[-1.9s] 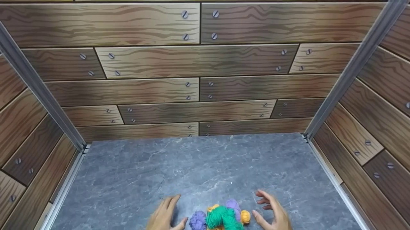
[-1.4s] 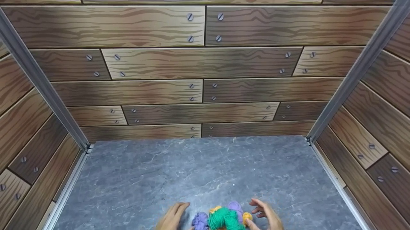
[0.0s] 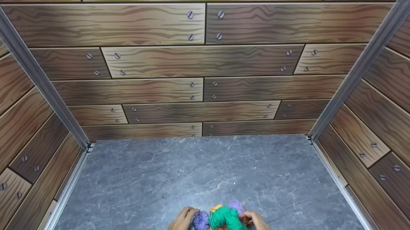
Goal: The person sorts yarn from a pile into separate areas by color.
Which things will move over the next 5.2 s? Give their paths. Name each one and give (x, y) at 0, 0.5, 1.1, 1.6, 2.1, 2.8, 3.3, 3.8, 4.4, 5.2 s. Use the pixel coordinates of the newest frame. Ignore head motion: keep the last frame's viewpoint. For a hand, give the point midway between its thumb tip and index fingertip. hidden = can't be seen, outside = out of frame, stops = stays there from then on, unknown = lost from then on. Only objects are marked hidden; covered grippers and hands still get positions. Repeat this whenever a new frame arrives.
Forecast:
green yarn skein: (235, 222) (235, 222) (235, 223) (235, 222) (240, 219) (247, 214) (256, 209) (266, 204) (276, 201) (286, 199)

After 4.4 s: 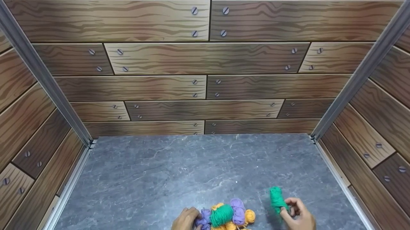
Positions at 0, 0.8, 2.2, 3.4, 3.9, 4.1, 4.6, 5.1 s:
green yarn skein: (278, 201) (288, 199) (304, 207) (307, 212) stops
right hand: (287, 204) (296, 202) (311, 208) (313, 214) (313, 211) unknown

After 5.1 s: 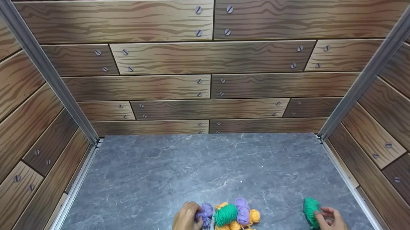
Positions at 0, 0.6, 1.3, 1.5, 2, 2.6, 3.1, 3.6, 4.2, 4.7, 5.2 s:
loose purple yarn bundle: (206, 214) (201, 210) (192, 207) (190, 207) (185, 206) (174, 208) (170, 208) (163, 209) (157, 210) (154, 210) (151, 210)
left hand: (207, 216) (203, 212) (195, 209) (193, 209) (188, 209) (177, 211) (173, 212) (167, 213) (162, 214) (159, 215) (156, 215)
right hand: (321, 209) (319, 205) (308, 199) (305, 199) (296, 198) (287, 198) (277, 197) (269, 200) (260, 203) (254, 205) (247, 207)

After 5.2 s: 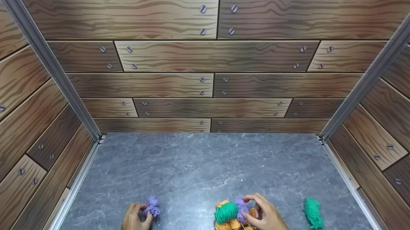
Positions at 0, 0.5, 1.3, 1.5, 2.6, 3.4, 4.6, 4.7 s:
right hand: (247, 206) (243, 207) (237, 210) (236, 211) (234, 211) (236, 209) (239, 205) (240, 205)

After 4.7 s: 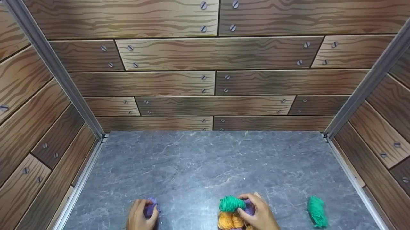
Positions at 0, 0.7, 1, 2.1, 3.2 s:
green yarn skein: (233, 204) (236, 201) (239, 198) (251, 193) (269, 194)
left hand: (162, 206) (171, 205) (174, 207) (193, 211) (210, 219)
right hand: (242, 203) (246, 200) (248, 199) (261, 195) (278, 195)

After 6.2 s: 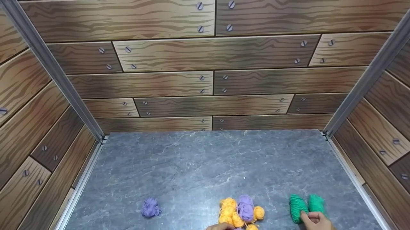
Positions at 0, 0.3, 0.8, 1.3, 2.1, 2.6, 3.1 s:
small purple yarn skein: hidden hidden hidden hidden (229, 225) (219, 217) (205, 208)

